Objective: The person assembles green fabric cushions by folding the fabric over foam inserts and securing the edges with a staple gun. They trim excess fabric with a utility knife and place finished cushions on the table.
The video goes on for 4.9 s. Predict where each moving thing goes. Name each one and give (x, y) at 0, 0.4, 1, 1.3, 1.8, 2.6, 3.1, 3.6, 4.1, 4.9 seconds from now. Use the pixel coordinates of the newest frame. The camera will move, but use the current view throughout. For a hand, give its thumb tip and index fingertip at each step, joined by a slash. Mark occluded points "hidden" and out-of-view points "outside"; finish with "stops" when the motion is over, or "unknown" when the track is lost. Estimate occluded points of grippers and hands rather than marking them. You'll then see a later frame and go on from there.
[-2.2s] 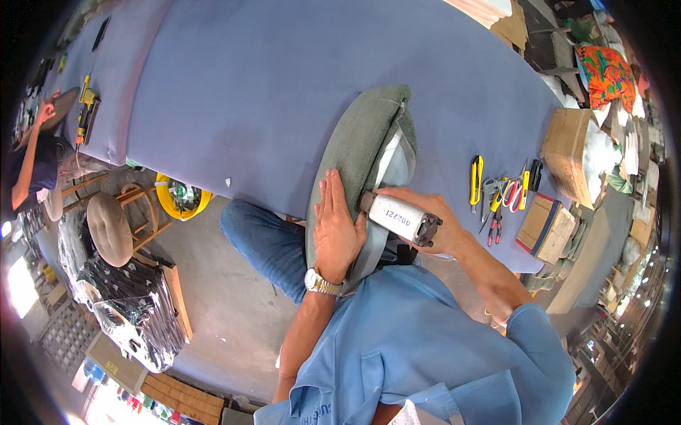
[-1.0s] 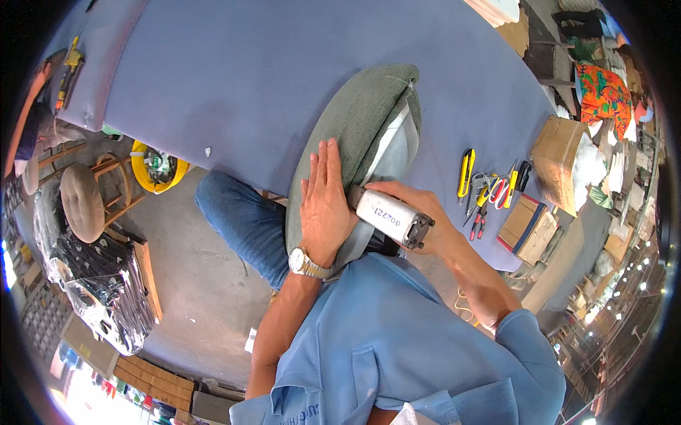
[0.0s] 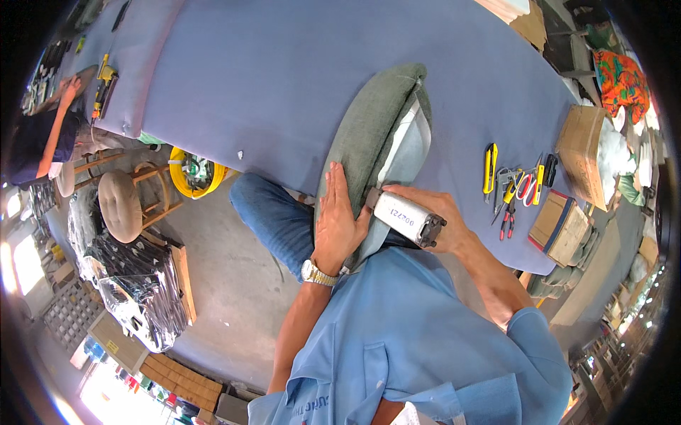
green fabric cushion: (375, 149) (373, 152) (371, 153) (373, 151) (368, 156) outside (373, 157) stops
silver pneumatic staple gun: (405, 217) (403, 221) (401, 228) (399, 228) (394, 207) (396, 212) (397, 215) (390, 223) (395, 235) (393, 242)
left hand: (365, 208)/(336, 164) (361, 209)/(337, 163) (361, 214)/(339, 163) (366, 209)/(342, 162) (368, 212)/(354, 160) outside (335, 178)/(333, 156) (360, 216)/(328, 175) (357, 224)/(327, 182) (358, 227)/(332, 182)
right hand: (400, 233)/(387, 186) (397, 239)/(386, 188) (395, 245)/(384, 196) (397, 248)/(382, 198) (392, 224)/(381, 188) (392, 220)/(386, 187) (394, 230)/(381, 194) (389, 242)/(373, 196) (392, 254)/(374, 204) (387, 258)/(375, 211)

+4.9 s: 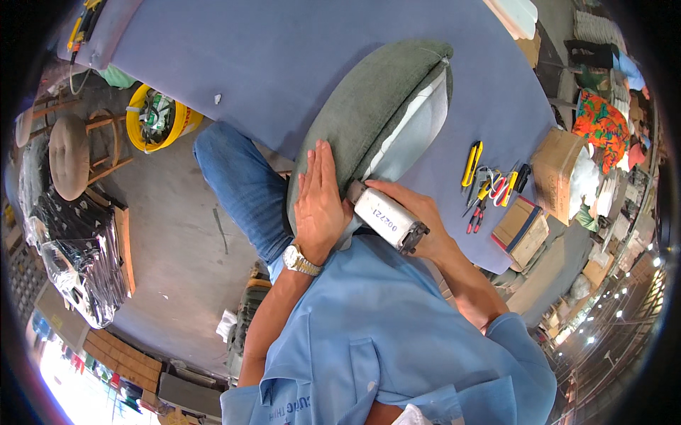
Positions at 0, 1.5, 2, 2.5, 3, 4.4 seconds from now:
silver pneumatic staple gun: (387, 217) (378, 233) (376, 237) (370, 239) (364, 242) (356, 245)
left hand: (339, 198)/(323, 142) (336, 210)/(309, 156) (336, 208)/(310, 158) (330, 211)/(309, 159) (331, 212)/(310, 157) (319, 216)/(292, 174)
right hand: (377, 233)/(371, 180) (369, 245)/(362, 196) (368, 250)/(361, 199) (363, 251)/(357, 201) (356, 257)/(351, 204) (352, 255)/(342, 210)

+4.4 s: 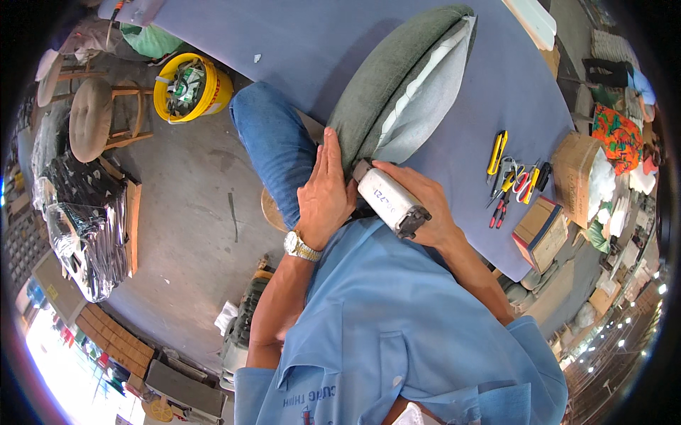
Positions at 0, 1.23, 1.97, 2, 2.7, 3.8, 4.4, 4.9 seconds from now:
green fabric cushion: (400, 90) (385, 90) (380, 90) (380, 89) (388, 83) (395, 76) outside (384, 78)
silver pneumatic staple gun: (390, 199) (375, 197) (366, 200) (366, 200) (388, 199) (458, 141) stops
left hand: (347, 182)/(326, 130) (344, 191)/(319, 134) (334, 194)/(309, 138) (334, 193)/(309, 138) (341, 191)/(314, 137) (442, 111)/(417, 63) unknown
right hand: (382, 216)/(377, 164) (370, 214)/(364, 160) (364, 217)/(351, 162) (364, 216)/(352, 161) (385, 218)/(373, 164) (444, 66)/(424, 61) outside (354, 83)/(352, 80)

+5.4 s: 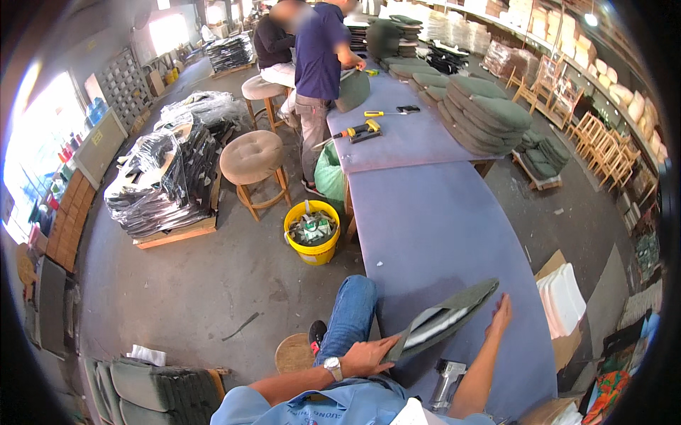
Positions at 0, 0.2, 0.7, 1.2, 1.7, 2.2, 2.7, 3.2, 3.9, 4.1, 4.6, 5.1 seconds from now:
green fabric cushion: (438, 322) (435, 323) (406, 306) (413, 306) (400, 307) (390, 307) (409, 309) (409, 311) (411, 315) (411, 314) (416, 316) (425, 314)
yellow utility knife: (475, 400) (475, 400) (475, 400) (475, 401) (506, 362) (477, 320) (494, 285) (481, 282) (480, 289) (480, 295) (481, 311) (469, 338)
left hand: (391, 368)/(400, 335) (386, 379)/(396, 345) (369, 371)/(369, 341) (402, 315)/(404, 290) (424, 255)/(422, 240) (414, 251)/(405, 241) (447, 257)/(441, 256) (446, 258)/(440, 262) (448, 259)/(443, 264) (448, 258)/(445, 263) (460, 261)/(453, 264) (480, 258)/(472, 254)
right hand: (504, 295)/(500, 292) (486, 288)/(474, 282) (432, 280)/(439, 273) (464, 405)/(470, 404) (491, 356)/(493, 359) (469, 310)/(454, 303) (477, 270)/(480, 261) (462, 269)/(467, 262) (462, 276)/(468, 271) (462, 281)/(467, 276) (463, 296)/(468, 290) (446, 323)/(454, 316)

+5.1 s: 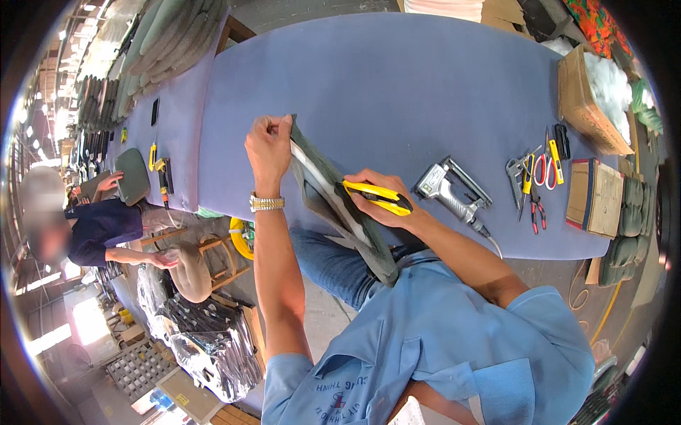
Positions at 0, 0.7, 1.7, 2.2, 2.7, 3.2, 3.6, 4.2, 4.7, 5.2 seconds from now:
green fabric cushion: (338, 204) (333, 197) (331, 207) (333, 208) (337, 208) (338, 211) (334, 202) (339, 186) (367, 134) (339, 128)
yellow utility knife: (377, 197) (398, 225) (419, 266) (419, 268) (428, 285) (428, 288) (481, 152) (464, 141) stops
trimmed fabric strip: hidden (355, 178) (375, 188) (374, 204) (372, 196) (354, 190) (388, 187) (385, 183) (313, 287) (365, 203)
left hand: (287, 119)/(281, 126) (358, 195)/(336, 190) (369, 227)/(352, 226) (372, 230)/(362, 232) (365, 225)/(360, 234) (343, 212)/(343, 223) (373, 213)/(366, 219) (356, 236)/(360, 245) (269, 354)/(279, 352) (323, 285)/(326, 288)
right hand: (352, 198)/(349, 183) (373, 228)/(369, 204) (392, 267)/(388, 243) (393, 267)/(387, 246) (402, 285)/(396, 263) (404, 290)/(396, 268) (473, 175)/(493, 168) (343, 174)/(347, 143) (394, 117)/(384, 104) (346, 245)/(322, 225)

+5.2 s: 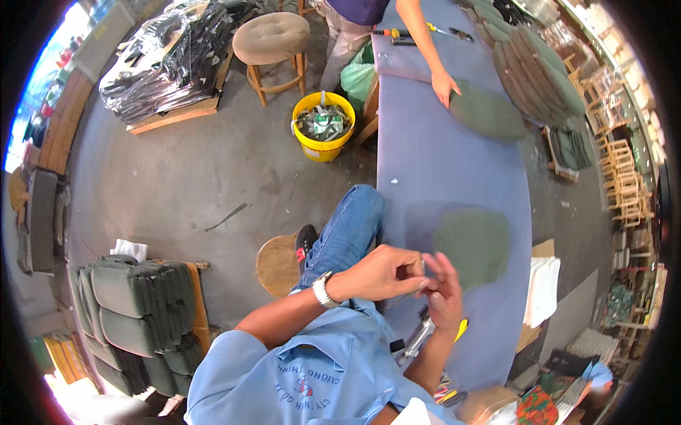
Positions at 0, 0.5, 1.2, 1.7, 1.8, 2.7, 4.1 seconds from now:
green fabric cushion: (470, 246) (470, 246) (470, 246) (470, 246) (470, 246) (470, 246) (478, 214)
trimmed fabric strip: (424, 272) (374, 251) (370, 219) (339, 130) stops
left hand: (422, 283)/(408, 280) (379, 240)/(370, 243) (337, 169)/(336, 163) (243, 109)/(243, 108) (245, 80)/(249, 79) outside (443, 199)/(429, 210)
right hand: (436, 286)/(442, 258) (375, 263)/(365, 255) (364, 188)/(371, 194) (335, 111)/(338, 112) (340, 121)/(342, 123) (394, 226)/(389, 229) (483, 217)/(485, 230)

